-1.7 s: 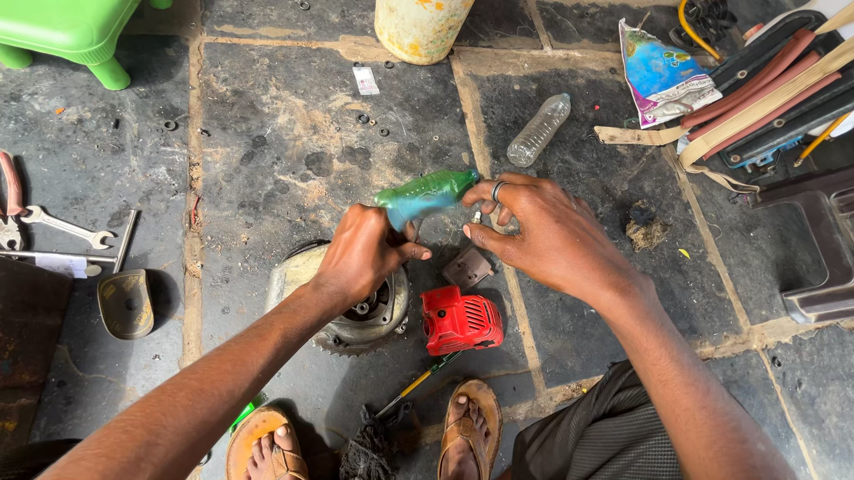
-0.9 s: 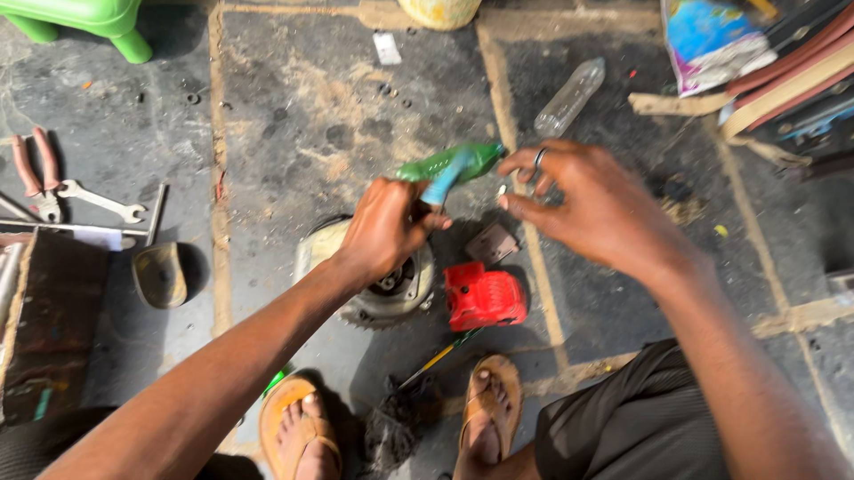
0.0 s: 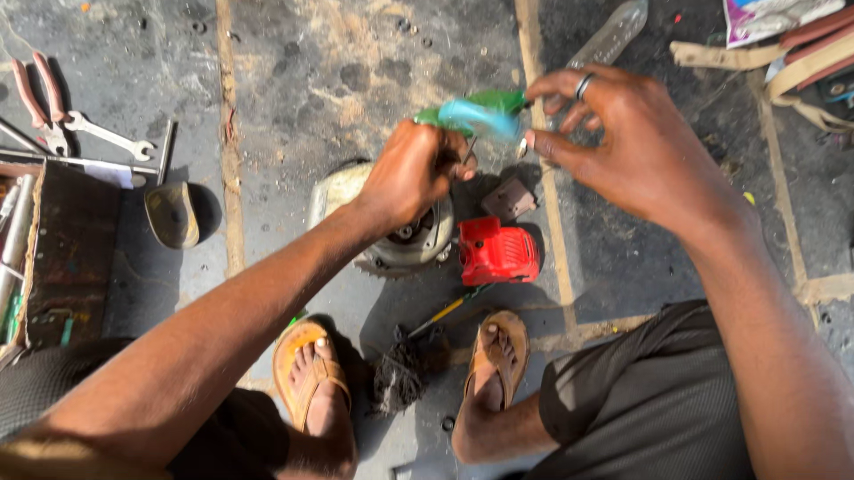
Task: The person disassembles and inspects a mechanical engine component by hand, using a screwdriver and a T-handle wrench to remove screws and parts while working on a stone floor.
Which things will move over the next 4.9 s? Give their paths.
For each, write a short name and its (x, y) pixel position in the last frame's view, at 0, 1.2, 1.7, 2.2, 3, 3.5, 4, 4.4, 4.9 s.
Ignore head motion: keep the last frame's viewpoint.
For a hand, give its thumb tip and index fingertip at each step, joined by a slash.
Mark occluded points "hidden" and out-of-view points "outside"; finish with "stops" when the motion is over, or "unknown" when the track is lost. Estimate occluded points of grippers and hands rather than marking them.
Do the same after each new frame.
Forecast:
blue T-handle wrench: (478, 121) (499, 127) (487, 141) (472, 130) (492, 126) (483, 134) (505, 135) (519, 164) (500, 206)
left hand: (456, 167)/(459, 162) (447, 170)/(468, 154) (444, 177)/(465, 160) (474, 172)/(456, 162) (478, 181)/(452, 170) (459, 181)/(476, 170) (454, 197)/(458, 180) (449, 192)/(441, 195) (447, 173)/(456, 155)
right hand: (534, 142)/(532, 95) (540, 137)/(569, 120) (534, 142)/(535, 105) (490, 160)/(493, 95) (529, 111)/(529, 74) (505, 127)/(507, 101) (498, 150)/(497, 126) (510, 180)/(504, 165) (487, 223)/(480, 201)

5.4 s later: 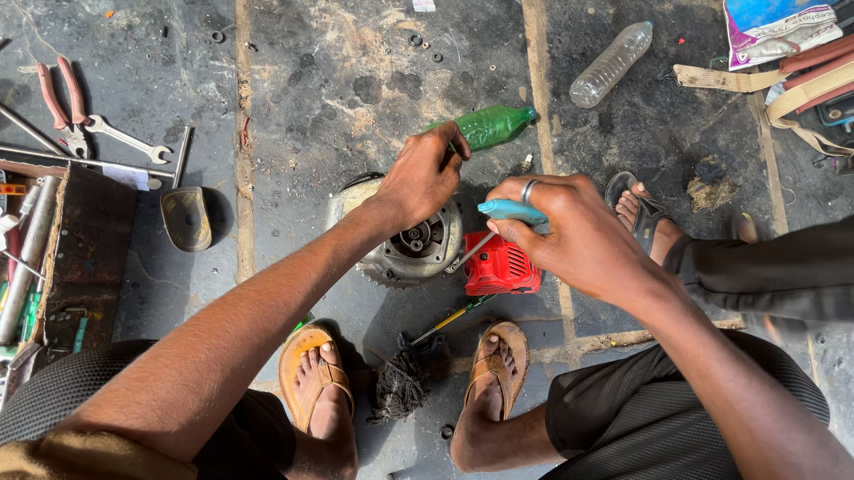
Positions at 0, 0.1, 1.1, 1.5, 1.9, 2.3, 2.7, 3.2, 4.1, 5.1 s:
blue T-handle wrench: (508, 213) (506, 211) (453, 249) (448, 249) hidden hidden hidden hidden (448, 250) (454, 247)
metal engine housing: (396, 233) (396, 233) (385, 231) (380, 234) (381, 226) (385, 223) (387, 218) (375, 217) (396, 221) (394, 219)
left hand: (454, 158)/(460, 157) (457, 164)/(459, 164) (446, 190)/(426, 183) (449, 197)/(430, 188) (452, 210)/(429, 192) (457, 228)/(432, 187) (455, 240)/(439, 206) (452, 222)/(431, 201) (438, 270)/(447, 255) (454, 274)/(446, 251)
right hand: (494, 228)/(488, 207) (490, 225)/(489, 208) (506, 279)/(453, 219) (450, 249)/(445, 225) (426, 285)/(469, 260) (425, 299)/(470, 265) (444, 337)/(445, 308) (479, 269)/(435, 217) (479, 252)/(444, 221) (495, 227)/(477, 214)

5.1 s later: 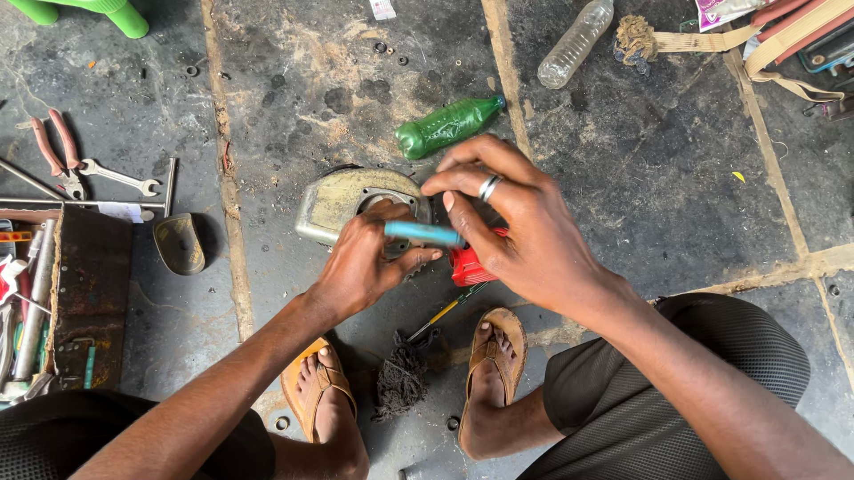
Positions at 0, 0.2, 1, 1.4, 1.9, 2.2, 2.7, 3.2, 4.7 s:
blue T-handle wrench: (423, 233) (429, 243) (435, 242) (431, 226) (426, 254) (426, 238) (424, 223) (433, 252) (421, 237)
left hand: (433, 261)/(423, 241) (443, 265)/(422, 254) (417, 261)/(431, 239) (417, 260)/(418, 247) (415, 269)/(430, 243) (429, 270)/(429, 246) (422, 253)/(405, 248) (415, 269)/(426, 252) (440, 268)/(428, 232)
right hand: (450, 207)/(431, 196) (454, 206)/(437, 194) (436, 278)/(422, 266) (430, 246)/(431, 204) (436, 271)/(420, 248) (444, 233)/(416, 222) (490, 216)/(468, 205) (443, 258)/(411, 247) (448, 257)/(409, 228)

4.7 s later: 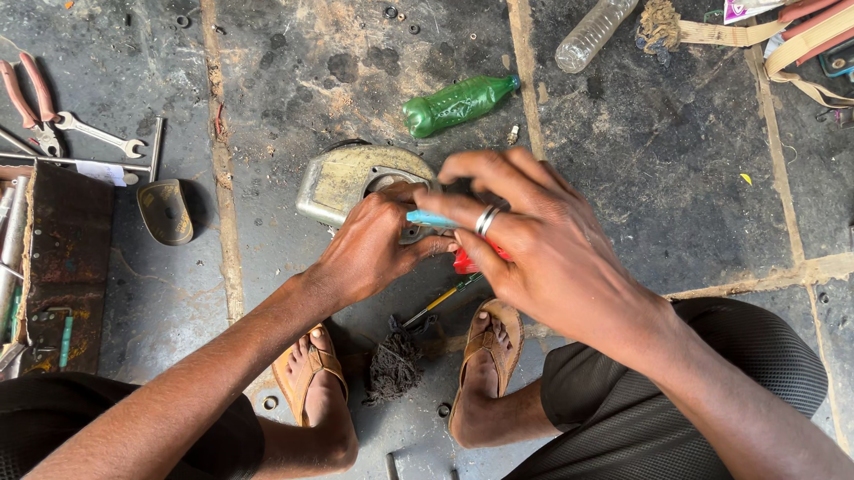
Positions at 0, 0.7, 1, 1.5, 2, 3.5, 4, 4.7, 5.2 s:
blue T-handle wrench: (434, 219) (448, 216) (452, 221) (461, 219) (467, 221) (453, 241) (457, 223) (458, 228) (439, 235)
left hand: (450, 251)/(438, 213) (450, 253)/(445, 225) (450, 257)/(453, 228) (444, 254)/(447, 232) (442, 250)/(444, 230) (431, 253)/(450, 224) (444, 253)/(443, 227) (443, 247)/(446, 226) (442, 246)/(452, 219)
right hand: (465, 242)/(427, 209) (465, 246)/(449, 200) (452, 238)/(438, 185) (453, 250)/(456, 214) (465, 258)/(466, 195) (481, 246)/(449, 230) (451, 246)/(468, 198) (447, 242)/(462, 199) (451, 239)/(444, 210)

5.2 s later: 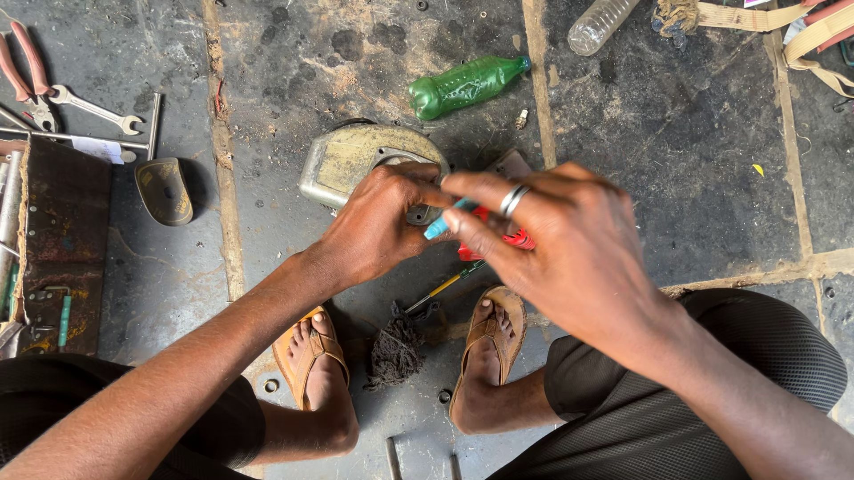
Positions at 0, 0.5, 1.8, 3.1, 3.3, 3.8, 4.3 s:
blue T-handle wrench: (450, 220) (472, 222) (447, 219) (456, 202) (458, 208) (444, 197) (471, 211)
left hand: (451, 232)/(462, 204) (452, 237)/(458, 209) (432, 229)/(441, 203) (441, 236)/(461, 206) (455, 241)/(457, 215) (457, 238)/(441, 217) (453, 240)/(463, 209)
right hand: (464, 225)/(457, 195) (489, 218)/(452, 218) (466, 206)/(452, 179) (440, 244)/(484, 198) (496, 231)/(458, 217) (504, 237)/(465, 224) (508, 225)/(456, 214)

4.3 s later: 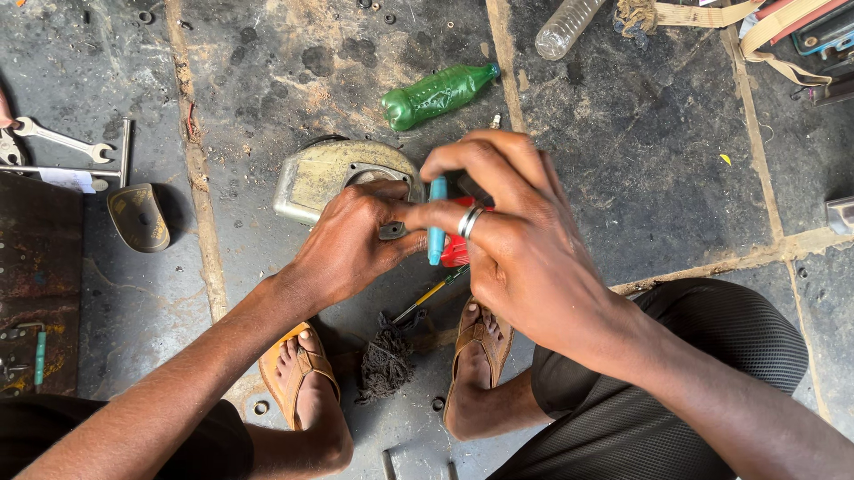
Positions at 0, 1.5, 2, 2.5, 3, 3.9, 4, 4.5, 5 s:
blue T-handle wrench: (436, 220) (447, 209) (487, 168) (520, 143) (508, 153) (500, 165) stops
left hand: (425, 250)/(432, 219) (398, 251)/(408, 235) (394, 255)/(417, 243) (400, 252)/(403, 240) (388, 250)/(405, 247) (378, 244)/(418, 229) (385, 247)/(398, 238) (383, 246)/(410, 228) (380, 246)/(427, 231)
right hand: (469, 232)/(417, 226) (453, 224)/(453, 194) (488, 190)/(490, 149) (516, 160)/(532, 123) (507, 171)/(517, 130) (496, 181)/(506, 147) stops

